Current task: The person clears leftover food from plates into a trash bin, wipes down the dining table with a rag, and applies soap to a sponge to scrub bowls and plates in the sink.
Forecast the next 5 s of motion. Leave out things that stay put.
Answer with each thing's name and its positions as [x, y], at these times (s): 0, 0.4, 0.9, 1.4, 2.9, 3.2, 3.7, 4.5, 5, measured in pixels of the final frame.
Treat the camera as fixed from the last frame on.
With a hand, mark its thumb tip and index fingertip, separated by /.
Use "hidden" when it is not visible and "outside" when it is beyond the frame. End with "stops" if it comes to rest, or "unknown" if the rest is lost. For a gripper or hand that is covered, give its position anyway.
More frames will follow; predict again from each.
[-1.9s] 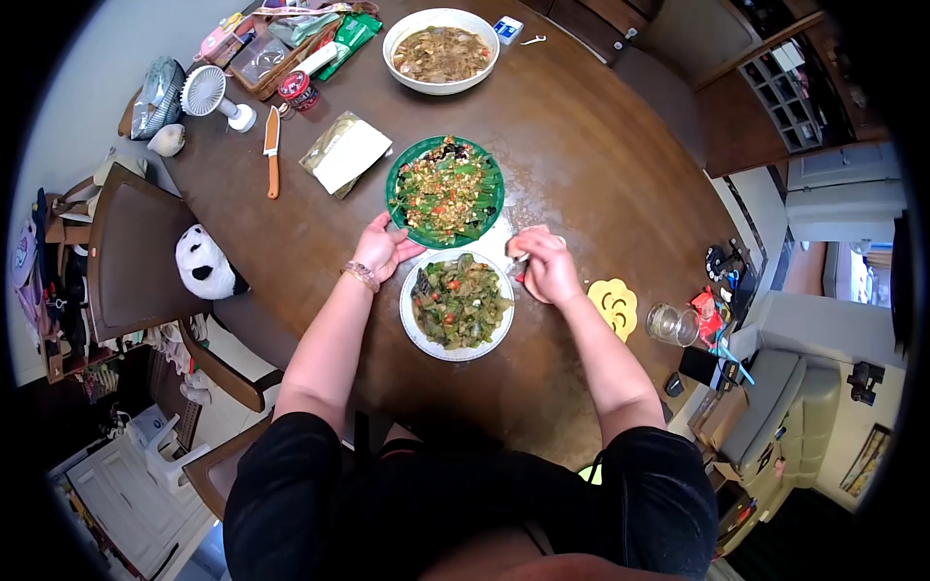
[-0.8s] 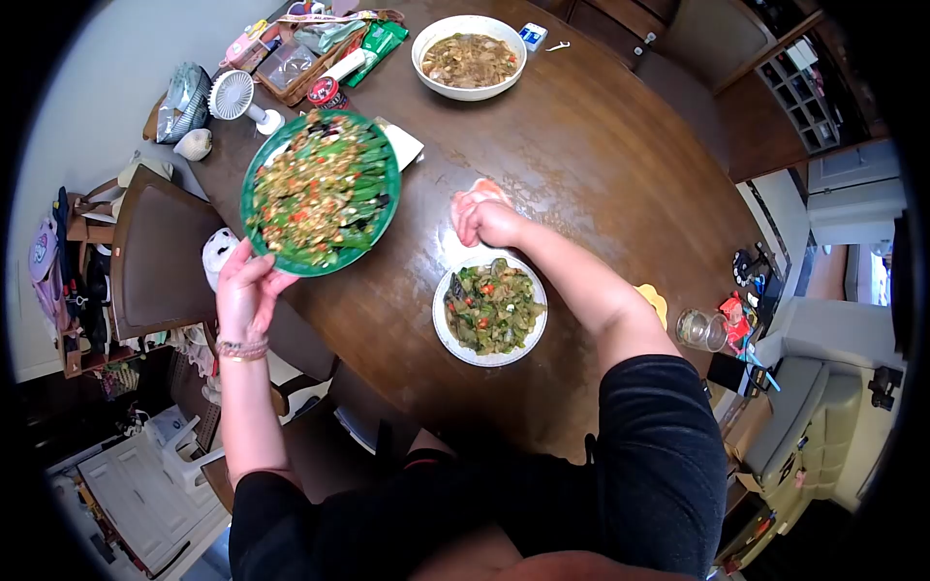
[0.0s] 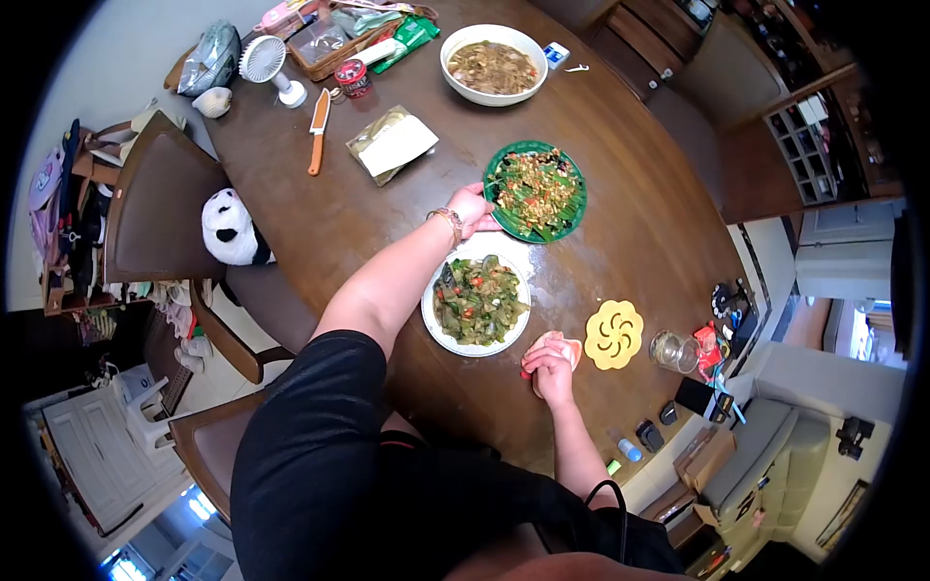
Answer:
white plate of stir-fried vegetables: [477, 302] [477, 302] [477, 302] [477, 302] [477, 302] [477, 302] [477, 302] [476, 303] [386, 252]
orange cleaning rag: [558, 353] [557, 353] [554, 371] [451, 169] [413, 119] [341, 286] [353, 249] [546, 397] [488, 254]
tissue pack: [392, 144] [402, 132] [383, 129] [268, 134] stops
left hand: [494, 205]/[497, 189] [413, 169]/[407, 104] [363, 155]/[364, 116] [283, 177]/[253, 156] [294, 237]/[277, 226] [289, 240]/[278, 230] [288, 242]/[279, 235] [438, 337]/[436, 304] [350, 297]/[350, 265]
right hand: [541, 367]/[529, 370] [539, 367]/[529, 372] [562, 363]/[557, 365] [452, 146]/[442, 132] [389, 132]/[395, 120] [331, 296]/[325, 296] [363, 259]/[355, 249] [553, 375]/[555, 354] [458, 250]/[476, 217]

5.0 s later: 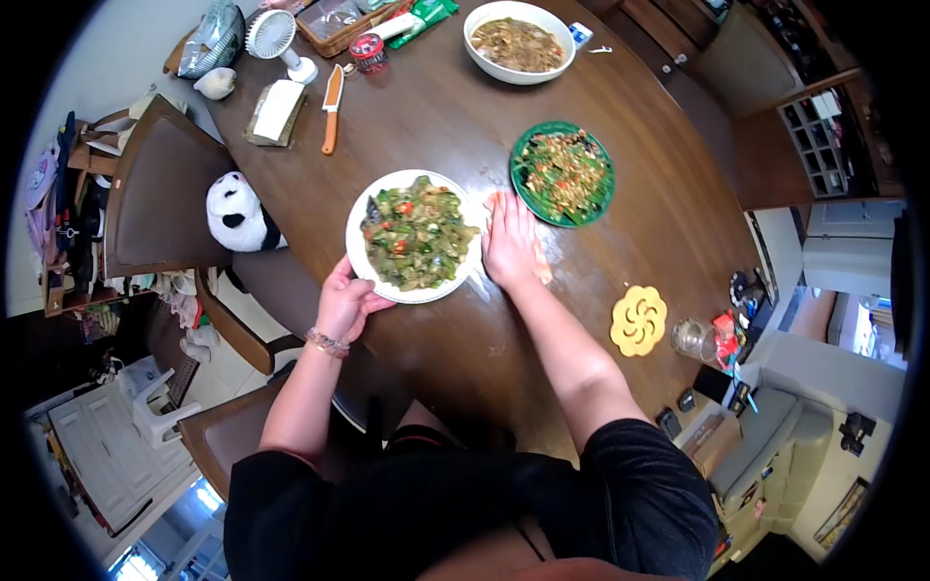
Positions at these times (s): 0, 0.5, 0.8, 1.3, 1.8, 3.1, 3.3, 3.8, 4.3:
green plate of okra: [562, 174] [562, 174] [562, 174] [562, 174] [568, 167] [423, 228] [481, 206] [538, 169] [535, 164]
white plate of stir-fried vegetables: [414, 235] [387, 163] [430, 156] [431, 131] stops
orange cleaning rag: [517, 237] [491, 224] [510, 358] [580, 352] [573, 340] [517, 293] [502, 357] [645, 240] [529, 374]
left hand: [374, 284]/[373, 249] [354, 208]/[354, 186] [405, 193]/[403, 172] [409, 169]/[410, 160] [529, 192]/[525, 173] [367, 277]/[366, 245] [426, 243]/[430, 217] [500, 197]/[503, 177] [578, 295]/[573, 291]
right hand: [486, 233]/[505, 199] [444, 232]/[433, 216] [472, 373]/[452, 362] [590, 338]/[595, 318] [571, 352]/[568, 330] [464, 297]/[451, 280] [469, 365]/[462, 363] [646, 249]/[645, 233] [540, 385]/[539, 365]

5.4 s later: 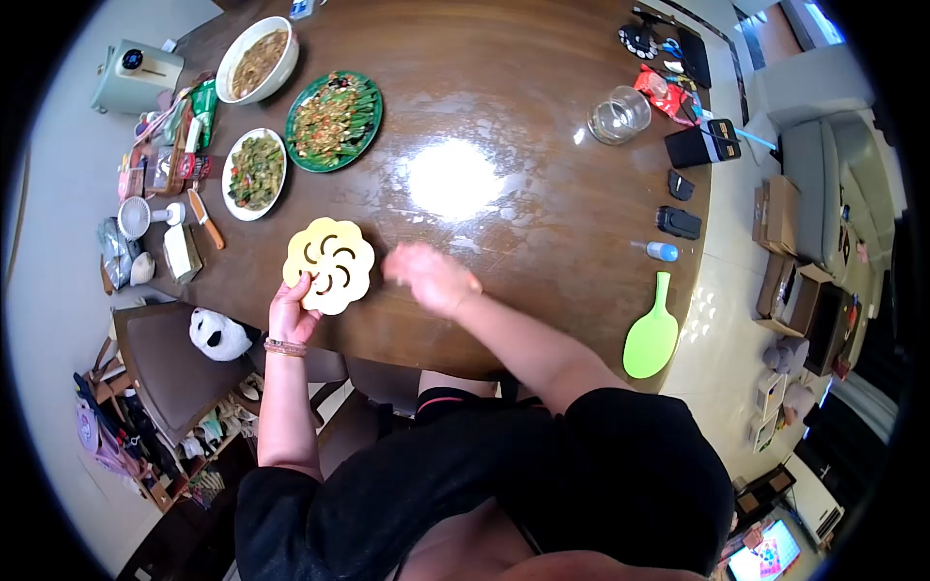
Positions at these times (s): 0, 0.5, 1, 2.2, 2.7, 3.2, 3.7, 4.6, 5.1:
orange cleaning rag: [407, 269] [504, 120] [514, 234] [465, 213] [285, 324] [399, 377] [485, 256] [459, 239] [423, 397]
yellow flower-shaped trivet: [328, 266] [290, 272] [268, 251] stops
left hand: [306, 273]/[309, 257] [271, 292]/[276, 280] [269, 275]/[276, 272] [363, 325]/[324, 328] [329, 366]/[324, 357] [400, 369]/[419, 361] [446, 364]/[474, 365] [419, 359]/[445, 363] [415, 364]/[432, 363]
right hand: [417, 274]/[397, 267] [502, 141]/[497, 116] [519, 226]/[522, 194] [478, 235]/[471, 207] [295, 316]/[278, 317] [408, 366]/[397, 379] [501, 259]/[482, 249] [464, 251]/[452, 236] [424, 386]/[409, 377]

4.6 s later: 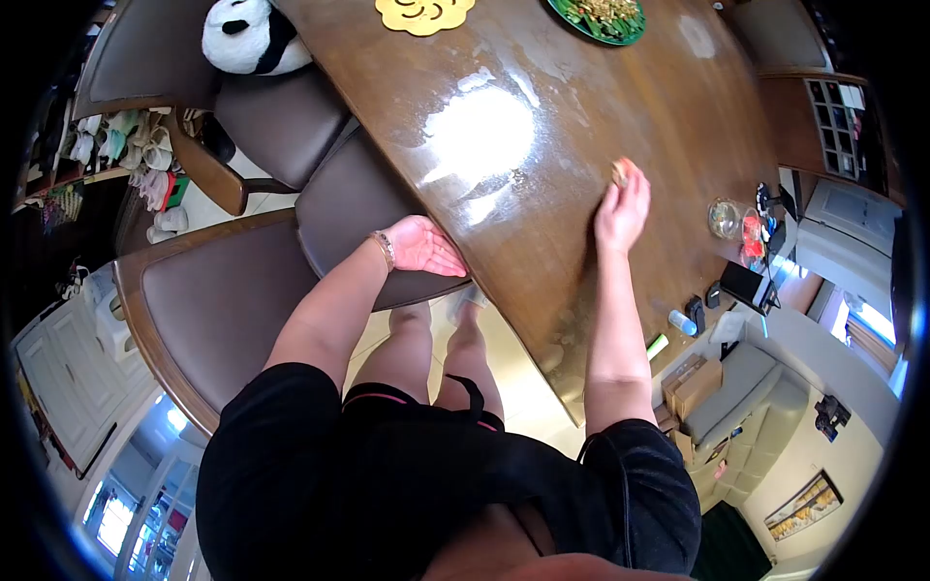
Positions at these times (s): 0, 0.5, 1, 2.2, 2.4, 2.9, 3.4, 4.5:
orange cleaning rag: [620, 173] [451, 268] [613, 217] [646, 391] [616, 472] [389, 562] [264, 576] [268, 576]
lime green plastic paddle: [655, 347] [655, 347] [655, 347] [623, 418] [606, 481] [407, 571] outside outside
left hand: [446, 228]/[462, 255] [436, 229]/[454, 244] [453, 263]/[468, 283] [541, 381]/[538, 400] [542, 395]/[531, 410] [503, 542]/[496, 543] outside outside
right hand: [613, 183]/[617, 165] [465, 258]/[458, 235] [591, 234]/[603, 213] [653, 387]/[648, 394] [623, 470]/[618, 474] [401, 566]/[397, 562] outside/[264, 580] outside/[262, 579]

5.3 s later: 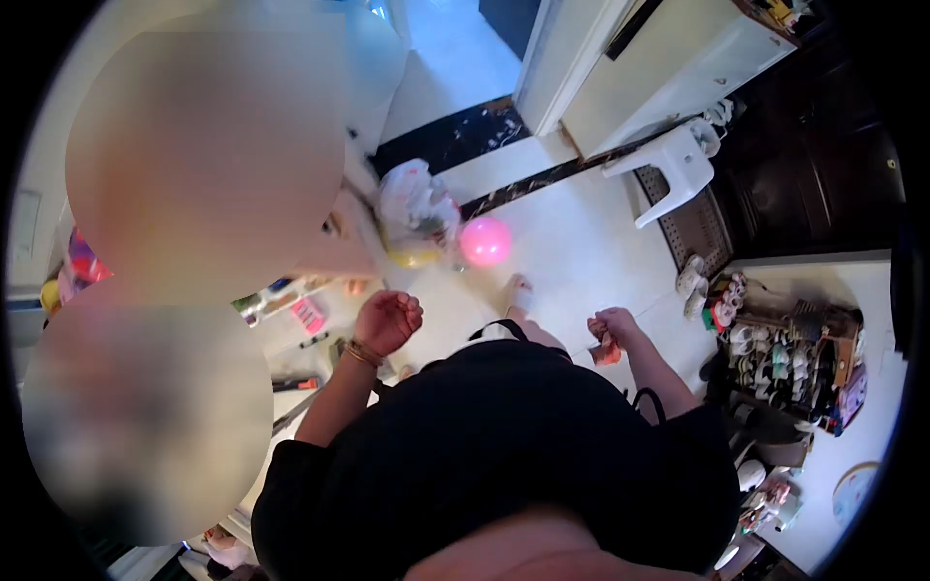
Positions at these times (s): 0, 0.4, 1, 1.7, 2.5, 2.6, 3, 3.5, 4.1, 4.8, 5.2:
orange cleaning rag: [604, 346] [611, 174] [539, 17] outside outside outside outside outside outside outside outside
left hand: [392, 291]/[399, 302] [455, 153]/[465, 154] outside outside outside outside outside outside outside stops
right hand: [592, 310]/[591, 316] [598, 153]/[595, 157] [533, 4]/[533, 9] outside outside outside outside outside outside outside outside

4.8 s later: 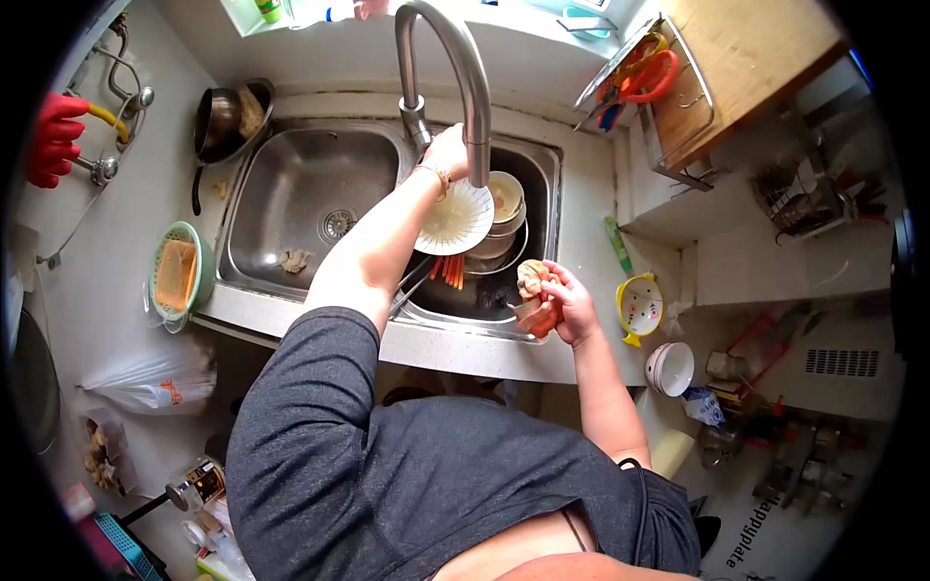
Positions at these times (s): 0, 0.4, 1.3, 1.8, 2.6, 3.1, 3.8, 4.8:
orange cleaning rag: [536, 298] [477, 211] [465, 188] [463, 196] [458, 198] [478, 210] [452, 216] [477, 205]
left hand: [479, 153]/[466, 147] [457, 172]/[474, 180] [428, 172]/[468, 173] [466, 174]/[471, 178] [434, 177]/[459, 177] [460, 181]/[472, 186] [455, 188]/[461, 196] [472, 237]/[486, 189]
right hand: [544, 283]/[541, 261] [474, 202]/[478, 181] [482, 179]/[477, 168] [449, 190]/[450, 175] [495, 193]/[491, 183] [462, 178]/[474, 188] [443, 199]/[453, 203] [479, 196]/[482, 190]

